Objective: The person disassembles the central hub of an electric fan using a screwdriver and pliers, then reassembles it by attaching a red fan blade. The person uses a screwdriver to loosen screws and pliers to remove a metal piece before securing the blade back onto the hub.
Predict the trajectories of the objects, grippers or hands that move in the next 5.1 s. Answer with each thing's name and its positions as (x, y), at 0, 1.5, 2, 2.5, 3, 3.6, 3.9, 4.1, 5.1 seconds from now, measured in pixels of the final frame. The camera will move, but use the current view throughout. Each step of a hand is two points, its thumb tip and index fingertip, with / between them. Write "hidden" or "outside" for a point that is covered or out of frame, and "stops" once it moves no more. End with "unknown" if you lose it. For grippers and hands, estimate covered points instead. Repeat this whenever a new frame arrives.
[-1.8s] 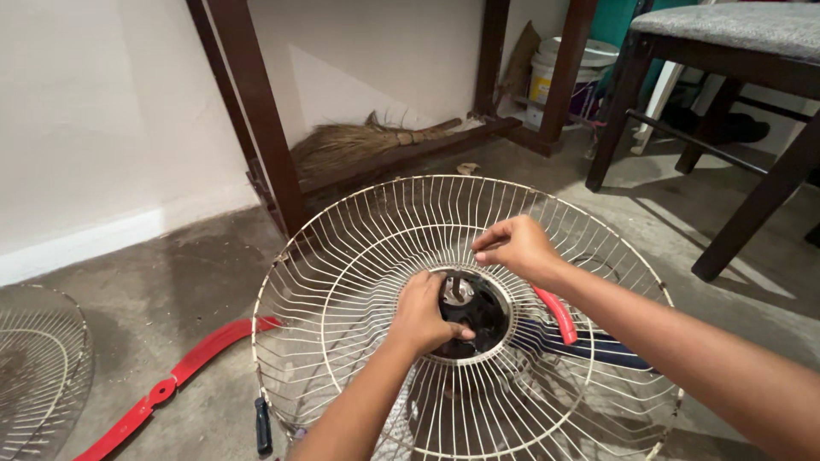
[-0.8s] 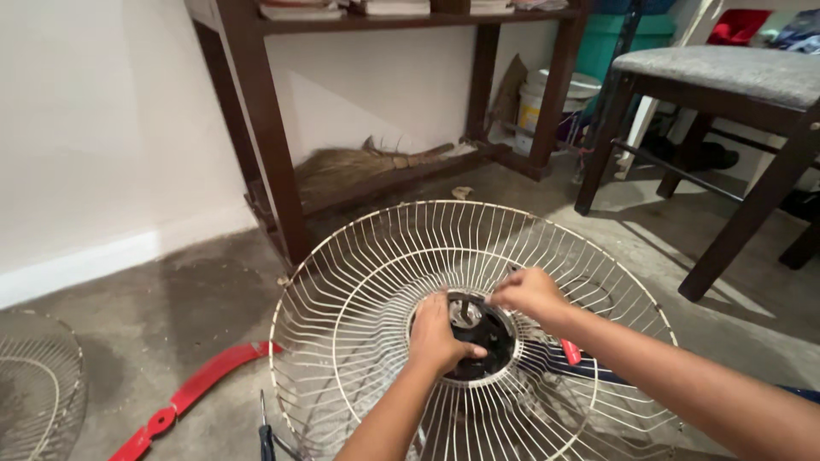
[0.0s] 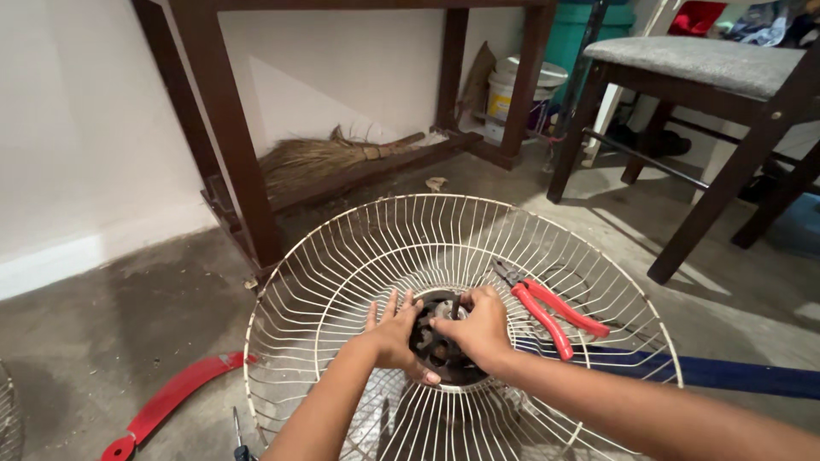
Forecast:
red-handled pliers: (541, 301) (541, 301) (541, 301) (541, 301) (541, 301) (535, 298) (526, 264) (510, 260) (463, 362)
left hand: (431, 388)/(417, 299) (338, 337)/(335, 298) (377, 313)/(366, 310) (94, 370)/(99, 374) (205, 228)/(218, 225) (431, 366)/(409, 275) (462, 359)/(433, 282) (466, 358)/(437, 289) (445, 373)/(448, 388)
right hand: (435, 321)/(461, 306) (411, 330)/(400, 323) (400, 340)/(402, 344) outside (196, 409)/(188, 398) (509, 299)/(530, 279) (509, 256)/(523, 241) (504, 241)/(510, 233) (463, 343)/(458, 359)

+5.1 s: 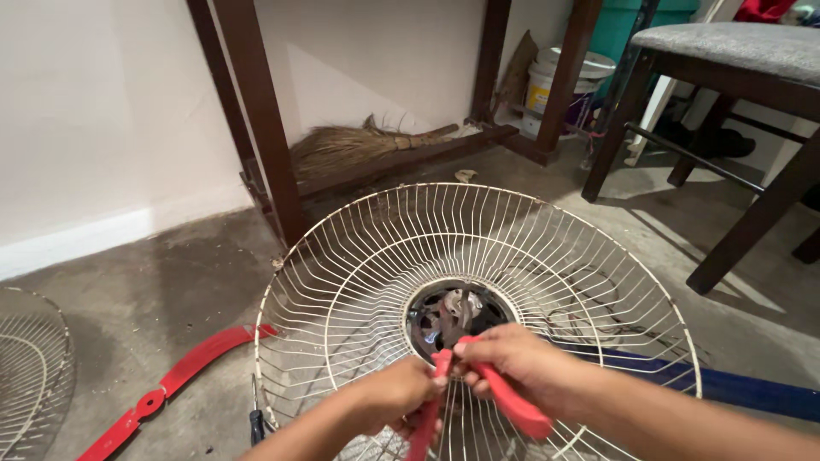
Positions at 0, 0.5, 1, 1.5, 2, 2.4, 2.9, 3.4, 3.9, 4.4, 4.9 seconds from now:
red-handled pliers: (459, 365) (383, 362) (367, 349) (374, 356) (384, 356) (383, 364) (391, 368) (397, 371) (389, 369) (349, 335) (377, 308)
left hand: (441, 375)/(443, 389) (376, 346)/(384, 352) (382, 316)/(389, 340) (405, 334)/(403, 354) (403, 351)/(403, 357) (409, 359)/(404, 362) (413, 361)/(406, 366) (421, 367)/(413, 369) (409, 363)/(400, 366) (359, 347)/(350, 334) (397, 327)/(403, 281)
right hand: (458, 346)/(452, 362) (368, 345)/(378, 360) (356, 322)/(365, 339) (387, 341)/(395, 341) (415, 363)/(422, 363) (485, 330)/(508, 315) (453, 353)/(457, 299) (455, 350)/(458, 300) (448, 344)/(455, 286) (494, 273)/(490, 257) (498, 287)/(494, 271)

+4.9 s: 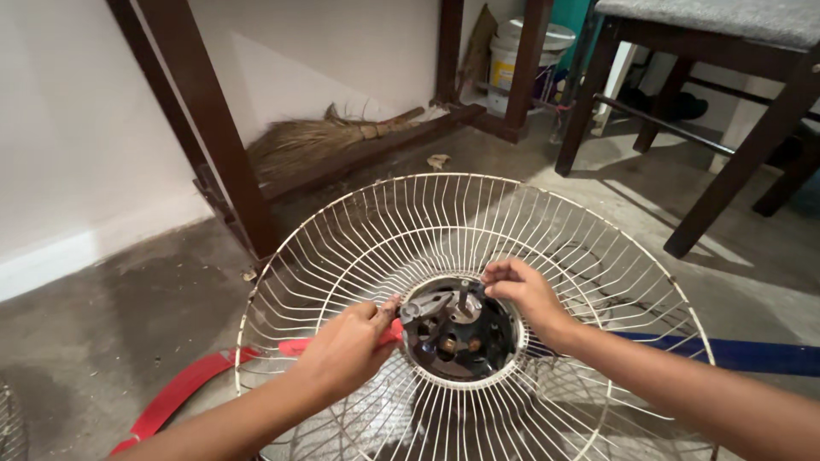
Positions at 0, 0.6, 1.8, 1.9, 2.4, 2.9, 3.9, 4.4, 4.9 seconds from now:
red-handled pliers: (372, 333) (387, 340) outside outside outside outside hidden hidden hidden
left hand: (394, 347)/(394, 295) (407, 357)/(401, 306) (59, 451)/(55, 380) outside outside (145, 428)/(150, 437) (451, 317)/(465, 287) (462, 304)/(469, 284) (462, 299)/(468, 287)
right hand: (494, 287)/(487, 271) (493, 291)/(487, 276) (50, 428)/(48, 431) outside outside (338, 289)/(324, 287) (487, 277)/(485, 277) (481, 309)/(487, 300) (473, 322)/(488, 295)

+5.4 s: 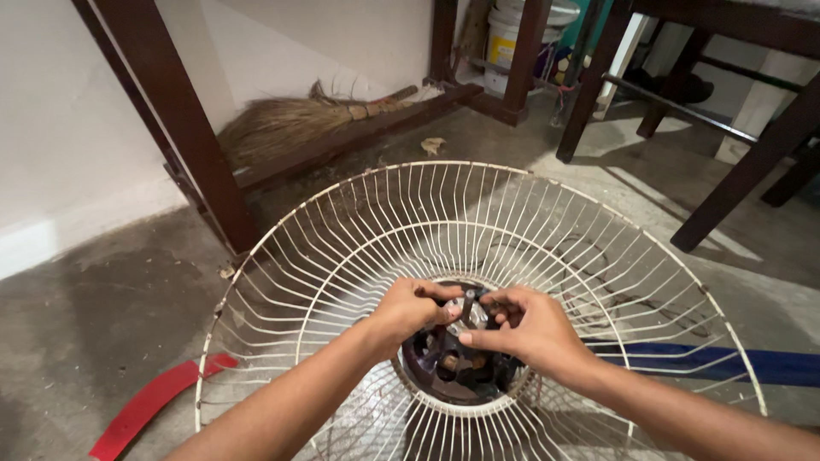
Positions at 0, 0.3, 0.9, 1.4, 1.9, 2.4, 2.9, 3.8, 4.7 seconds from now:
left hand: (457, 312)/(462, 296) (449, 322)/(463, 295) (448, 328)/(456, 292) (463, 367)/(456, 297) (464, 356)/(452, 295) (463, 354)/(450, 293) (443, 315)/(450, 299) (442, 318)/(445, 294) (438, 314)/(438, 294)
right hand: (465, 342)/(484, 308) (462, 351)/(476, 291) (457, 345)/(472, 304) (482, 341)/(474, 303) (492, 310)/(488, 304) (473, 276)/(463, 268) (466, 298)/(453, 290) (483, 296)/(453, 301) (475, 300)/(446, 302)

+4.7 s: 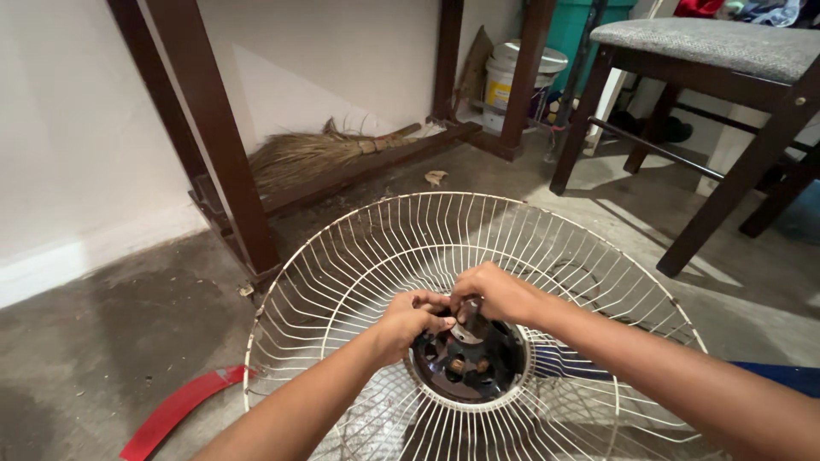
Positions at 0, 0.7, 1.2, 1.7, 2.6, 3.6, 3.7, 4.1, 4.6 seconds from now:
black-handled screwdriver: hidden outside outside (116, 456) (483, 230) (473, 264) (473, 264) (480, 245) (494, 222)
left hand: (449, 321)/(448, 304) (326, 283)/(318, 259) outside/(44, 411) (76, 283)/(76, 267) (481, 341)/(459, 285) (457, 317)/(459, 306) (457, 317)/(458, 305) (456, 306)/(457, 300) (450, 303)/(463, 297)
right hand: (481, 307)/(456, 308) (375, 229)/(366, 212) (202, 451)/(204, 446) (176, 452)/(179, 430) (480, 216)/(487, 196) (470, 248)/(476, 226) (470, 248)/(476, 227) (480, 230)/(490, 210) (496, 205)/(506, 190)

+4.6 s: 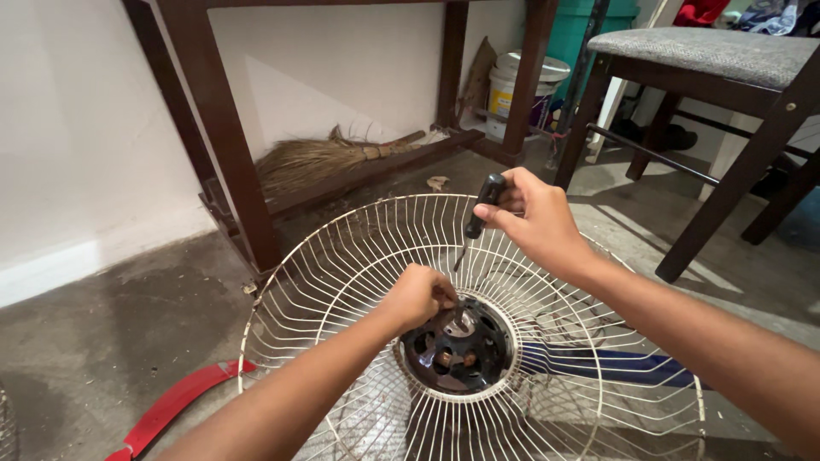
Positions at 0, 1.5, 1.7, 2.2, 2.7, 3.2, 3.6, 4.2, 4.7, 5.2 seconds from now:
black-handled screwdriver: (475, 223) (468, 248) (467, 247) (466, 252) (465, 255) (461, 257) (445, 264) (450, 262) (455, 267) (462, 262)
left hand: (441, 304)/(454, 298) (450, 313)/(452, 303) stops
right hand: (482, 208)/(491, 194) (469, 235)/(481, 219) (468, 231)/(480, 217) (467, 237)/(483, 227) (465, 240)/(486, 235) (459, 243)/(481, 232) (428, 261)/(454, 229) (430, 248)/(440, 224) (414, 245)/(464, 232) (446, 240)/(456, 217)

